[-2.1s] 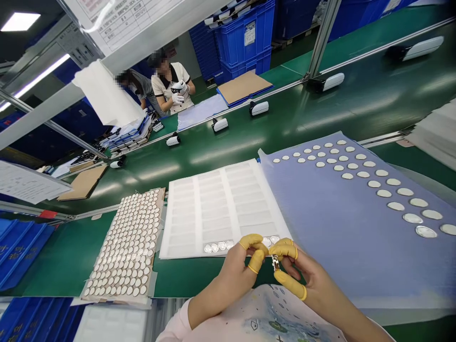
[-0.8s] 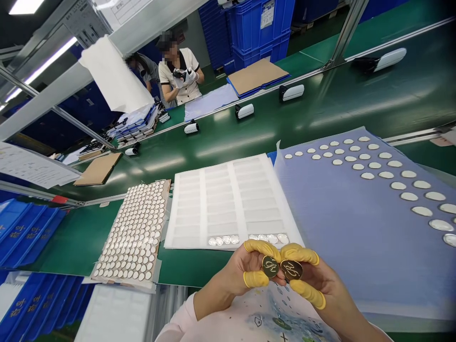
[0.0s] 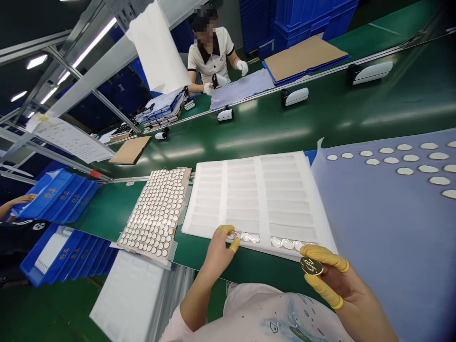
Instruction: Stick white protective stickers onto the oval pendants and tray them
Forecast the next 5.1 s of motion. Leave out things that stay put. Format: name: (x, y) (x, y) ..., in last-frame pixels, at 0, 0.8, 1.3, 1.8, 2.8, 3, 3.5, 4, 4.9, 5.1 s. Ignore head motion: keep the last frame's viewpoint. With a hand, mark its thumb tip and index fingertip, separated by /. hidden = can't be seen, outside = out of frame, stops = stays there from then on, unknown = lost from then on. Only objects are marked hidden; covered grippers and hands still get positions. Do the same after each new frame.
oval gold pendant with white back: (311, 266) (303, 271) (302, 281) (298, 281) (249, 250) (232, 243) (206, 230) (206, 230) hidden hidden
left hand: (238, 239)/(236, 229) (228, 234)/(234, 236) (299, 268)/(287, 281) (302, 267)/(284, 277) (245, 246)/(242, 252) (205, 229)/(207, 233) (196, 233)/(202, 233) (196, 235)/(201, 232) outside outside
right hand: (308, 270)/(307, 254) (297, 274)/(301, 264) (297, 281)/(299, 283) (300, 286)/(304, 282) (282, 277)/(275, 264) (286, 275)/(278, 261) (298, 279)/(290, 267) (317, 280)/(309, 268) outside outside

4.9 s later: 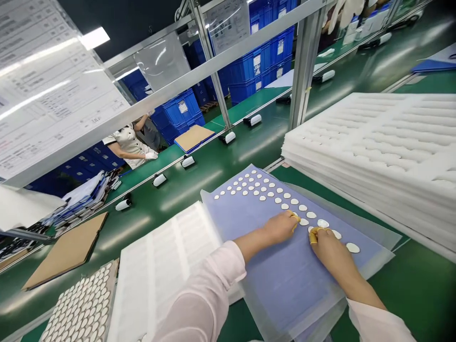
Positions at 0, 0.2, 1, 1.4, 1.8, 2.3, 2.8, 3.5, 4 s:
oval gold pendant with white back: (304, 221) (305, 222) (239, 291) (210, 306) (197, 320) (198, 325) (197, 319) (167, 334) (160, 338)
oval gold pendant with white back: (312, 230) (312, 230) (231, 295) (191, 311) (173, 326) (180, 329) (182, 323) (162, 339) (159, 341)
left hand: (294, 226)/(298, 227) (300, 226)/(304, 230) (243, 302)/(242, 295) (211, 329)/(213, 310) (211, 333)/(204, 304) (206, 326)/(208, 312) (200, 311)/(211, 312) outside/(195, 311) outside/(188, 316)
right hand: (313, 234)/(313, 238) (314, 235)/(313, 238) (253, 297)/(248, 299) (230, 315)/(225, 320) (227, 315)/(222, 316) (208, 315)/(213, 325) (218, 320)/(205, 308) (207, 331)/(203, 316) (203, 338)/(200, 319)

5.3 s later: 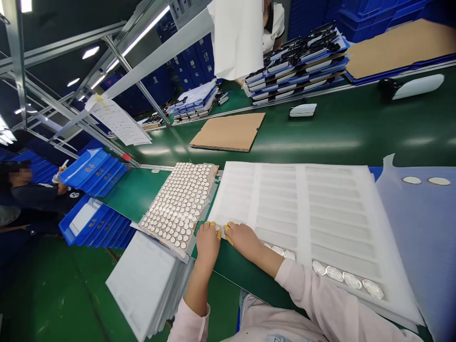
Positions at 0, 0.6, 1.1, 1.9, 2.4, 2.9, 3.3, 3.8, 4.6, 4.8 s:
oval gold pendant with white back: (224, 231) (226, 231) (232, 236) stops
left hand: (215, 230)/(214, 228) (210, 232)/(216, 228) (336, 238)/(351, 238) outside outside unknown
right hand: (227, 240)/(227, 234) (231, 242)/(230, 234) outside outside outside outside outside outside outside outside

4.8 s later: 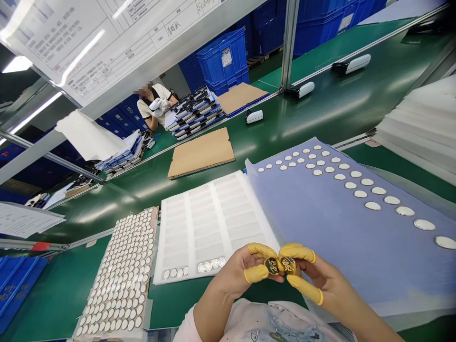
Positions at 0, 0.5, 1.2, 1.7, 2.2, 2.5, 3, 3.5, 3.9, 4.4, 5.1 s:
oval gold pendant with white back: (272, 266) (269, 274) (249, 242) (253, 242) stops
oval gold pendant with white back: (287, 265) (293, 275) (262, 236) stops
oval gold pendant with white back: (261, 169) (261, 169) (261, 169) (261, 169) (263, 169) (263, 169) (275, 176) (278, 243) (274, 259) (275, 272) (274, 272)
oval gold pendant with white back: hidden hidden hidden hidden hidden (284, 165) (288, 177) (280, 243) (277, 260) (278, 272) (276, 272)
left hand: (272, 273)/(273, 259) (265, 294)/(266, 262) (249, 243)/(246, 237) (248, 240)/(251, 245) (268, 170)/(268, 167) (267, 174)/(264, 169) (274, 176)/(274, 179) (282, 256)/(276, 252) (281, 274)/(271, 264) (280, 286)/(261, 242) (270, 262)/(271, 252)
right hand: (286, 273)/(280, 261) (298, 284)/(285, 270) (268, 241)/(262, 237) (269, 242)/(268, 248) (276, 167)/(277, 164) (278, 169)/(279, 165) (286, 178)/(284, 183) (288, 253)/(285, 259) (286, 270)/(279, 277) (292, 264)/(286, 272) (272, 275)/(268, 265)

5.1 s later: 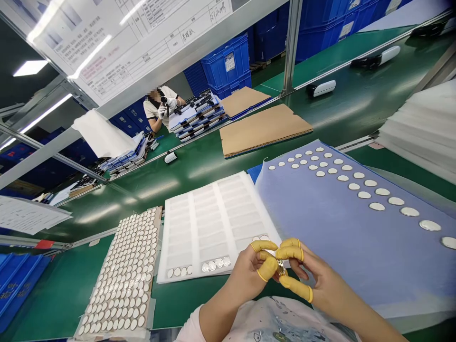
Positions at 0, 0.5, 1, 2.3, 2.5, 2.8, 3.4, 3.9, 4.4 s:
oval gold pendant with white back: (280, 269) (274, 265) (269, 267) (238, 245) stops
oval gold pendant with white back: (283, 269) (293, 269) (289, 270) (247, 243) stops
oval gold pendant with white back: (271, 167) (271, 167) (271, 167) (271, 167) (271, 167) (271, 167) (271, 167) (275, 166) (295, 181)
oval gold pendant with white back: hidden hidden hidden hidden hidden hidden hidden (321, 175) (317, 189)
left hand: (277, 258)/(277, 249) (271, 272)/(270, 250) (267, 282)/(267, 253) (231, 250)/(241, 248) (232, 253)/(243, 251) (231, 253)/(241, 254) (281, 189)/(290, 188) (279, 171)/(276, 167) (293, 184)/(294, 186)
right hand: (279, 272)/(274, 262) (295, 276)/(288, 267) (294, 276)/(285, 265) (252, 247)/(252, 249) (253, 247)/(254, 250) (255, 249)/(253, 254) (314, 176)/(317, 172) (314, 178)/(318, 175) (322, 192)/(317, 195)

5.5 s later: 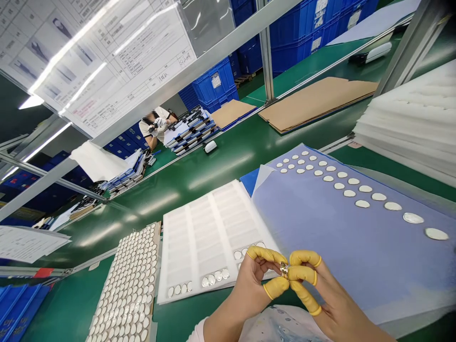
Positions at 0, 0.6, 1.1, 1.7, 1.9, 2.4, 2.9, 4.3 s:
oval gold pendant with white back: (283, 270) (279, 273) (274, 274) (261, 283) (261, 285) (249, 274) (210, 269) hidden
oval gold pendant with white back: (286, 270) (281, 273) (276, 275) (281, 284) (282, 284) (270, 273) (234, 262) hidden
left hand: (289, 283)/(274, 262) (268, 276)/(271, 258) (276, 274)/(268, 262) (255, 296)/(263, 271) (256, 301)/(262, 274) (242, 286)/(246, 266) (208, 268)/(209, 262) (330, 207)/(337, 208)
right hand: (298, 280)/(288, 281) (276, 272)/(271, 272) (277, 280)/(262, 266) (285, 295)/(276, 281) (284, 293)/(275, 276) (270, 278)/(261, 264) (237, 267)/(233, 262) (357, 210)/(362, 207)

